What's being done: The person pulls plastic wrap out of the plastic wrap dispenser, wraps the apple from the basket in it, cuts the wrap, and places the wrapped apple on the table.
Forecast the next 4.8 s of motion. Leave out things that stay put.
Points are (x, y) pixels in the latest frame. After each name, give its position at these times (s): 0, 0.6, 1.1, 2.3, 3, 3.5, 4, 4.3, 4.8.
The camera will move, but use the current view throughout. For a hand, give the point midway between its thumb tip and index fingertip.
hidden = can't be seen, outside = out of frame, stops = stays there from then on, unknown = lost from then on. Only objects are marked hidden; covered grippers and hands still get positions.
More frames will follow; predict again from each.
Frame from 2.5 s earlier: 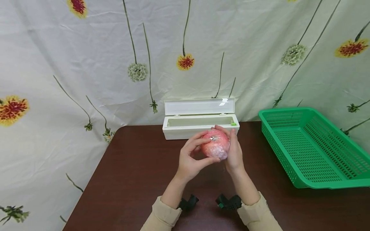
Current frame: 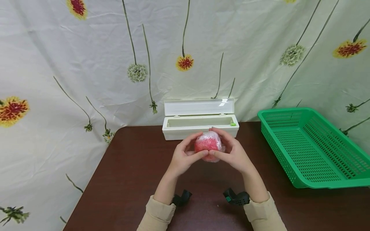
red apple wrapped in plastic wrap: (209, 146) (207, 143) (206, 141) (206, 140) (204, 140) (205, 141) (207, 147) (206, 152) (206, 160)
left hand: (198, 143) (196, 140) (194, 137) (192, 144) (190, 141) (192, 142) (193, 148) (193, 153) (194, 160)
right hand: (203, 140) (202, 138) (204, 141) (206, 142) (205, 140) (206, 141) (206, 147) (206, 153) (205, 160)

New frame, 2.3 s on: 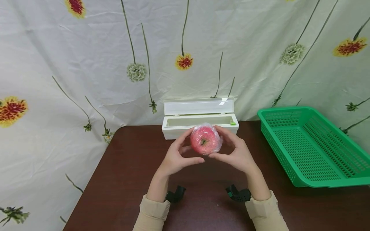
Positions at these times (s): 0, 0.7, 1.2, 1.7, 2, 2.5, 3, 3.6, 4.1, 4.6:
red apple wrapped in plastic wrap: (206, 139) (204, 139) (205, 140) (206, 146) (206, 152) (206, 159) (207, 162) (206, 165) stops
left hand: (192, 144) (189, 141) (192, 142) (193, 147) (193, 152) (194, 160) (195, 162) (192, 164) stops
right hand: (206, 141) (204, 139) (205, 140) (206, 146) (205, 152) (205, 160) (205, 162) (204, 165) stops

